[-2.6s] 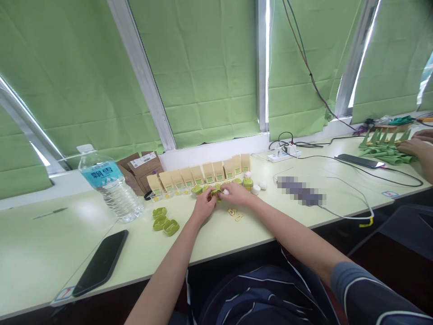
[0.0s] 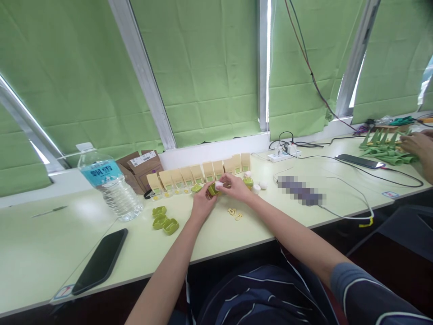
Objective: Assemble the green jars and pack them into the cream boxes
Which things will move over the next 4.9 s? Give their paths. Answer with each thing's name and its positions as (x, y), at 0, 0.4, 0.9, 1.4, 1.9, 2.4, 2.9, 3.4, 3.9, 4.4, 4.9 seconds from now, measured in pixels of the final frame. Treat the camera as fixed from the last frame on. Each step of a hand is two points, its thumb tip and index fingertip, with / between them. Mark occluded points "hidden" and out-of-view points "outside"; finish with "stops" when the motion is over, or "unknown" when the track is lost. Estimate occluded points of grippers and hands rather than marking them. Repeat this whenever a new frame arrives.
left hand: (216, 196)/(215, 183) (217, 195)/(217, 183) (217, 195)/(215, 183) (215, 189)/(216, 183) (213, 187)/(215, 184) (216, 189)/(215, 184) stops
right hand: (218, 188)/(220, 183) (217, 189)/(218, 185) (216, 191)/(213, 185) (216, 191)/(214, 185) (215, 194)/(211, 185) (215, 193)/(212, 185) (215, 192)/(211, 185) (215, 192)/(211, 185) (218, 192)/(218, 187) (218, 193)/(218, 189) (216, 194)/(215, 190)

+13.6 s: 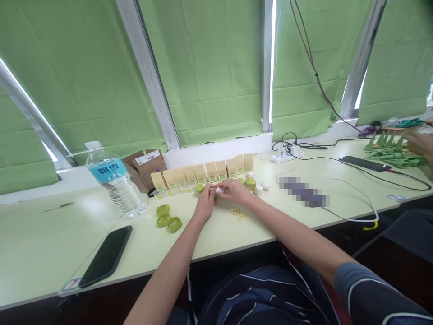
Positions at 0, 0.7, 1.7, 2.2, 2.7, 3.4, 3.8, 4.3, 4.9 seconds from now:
small green jar: (214, 190) (214, 191) (215, 191) (216, 190) (216, 190) (217, 190) (217, 190) (218, 186) (227, 185)
left hand: (215, 188)/(218, 190) (216, 188)/(218, 188) (216, 188)/(218, 189) (222, 195)/(218, 185) (221, 194)/(219, 184) (221, 194)/(219, 184) (220, 195)/(219, 187) (217, 191)/(215, 180) (187, 185)/(192, 180)
right hand: (218, 193)/(215, 189) (219, 193)/(217, 190) (219, 193)/(217, 190) (220, 187)/(218, 185) (220, 188)/(217, 187) (220, 188)/(216, 188) (218, 194)/(216, 186) (219, 188)/(219, 180) (219, 193)/(218, 182)

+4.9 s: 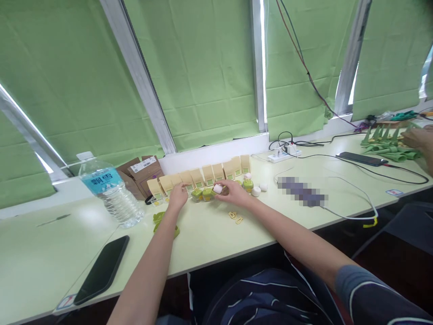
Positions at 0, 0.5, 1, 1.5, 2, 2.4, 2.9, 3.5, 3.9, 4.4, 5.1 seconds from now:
small green jar: (224, 190) (224, 191) (225, 188) (225, 184) (221, 184) (216, 188) (214, 192) (213, 193) (213, 194) (211, 192) (215, 193)
small yellow plastic piece: hidden (187, 193) (191, 182) (215, 189) hidden hidden hidden hidden hidden (214, 193) (216, 192)
left hand: (184, 191)/(189, 186) (188, 197)/(189, 198) (195, 179)/(195, 181) (220, 191)/(217, 192) (226, 199)/(215, 187) (226, 199)/(214, 186) (225, 197)/(214, 184) (223, 195)/(213, 184) (225, 197)/(215, 185) (214, 188)/(213, 183) (214, 188)/(216, 189)
right hand: (216, 198)/(214, 186) (218, 198)/(215, 186) (221, 195)/(217, 183) (221, 190)/(219, 178) (220, 189)/(221, 178) (217, 192)/(215, 181) (217, 193)/(213, 186) (218, 191)/(213, 187) (219, 193)/(216, 191) (215, 208)/(212, 192) (216, 201)/(213, 189)

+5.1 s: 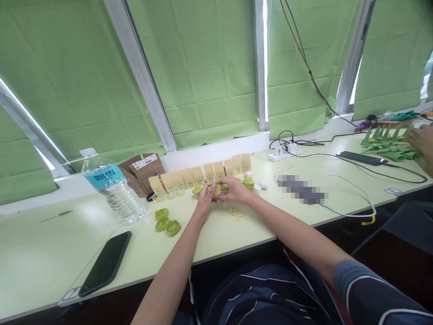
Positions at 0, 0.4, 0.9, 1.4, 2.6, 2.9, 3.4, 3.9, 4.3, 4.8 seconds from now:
small green jar: (216, 190) (216, 189) (209, 182) (182, 177) (188, 186) (188, 186) (187, 189) (189, 190) stops
small yellow plastic piece: (217, 189) (218, 188) (209, 178) (186, 177) hidden hidden hidden hidden hidden hidden
left hand: (215, 185)/(217, 186) (217, 185)/(218, 184) (213, 181)/(209, 178) (187, 176)/(184, 173) (188, 188)/(187, 184) (184, 189)/(185, 184) (186, 193)/(184, 188) (198, 196)/(193, 188) (197, 196)/(197, 189) (195, 201)/(199, 187)
right hand: (217, 198)/(214, 186) (218, 198)/(215, 186) (217, 196)/(215, 176) (217, 196)/(214, 181) (220, 192)/(217, 194) stops

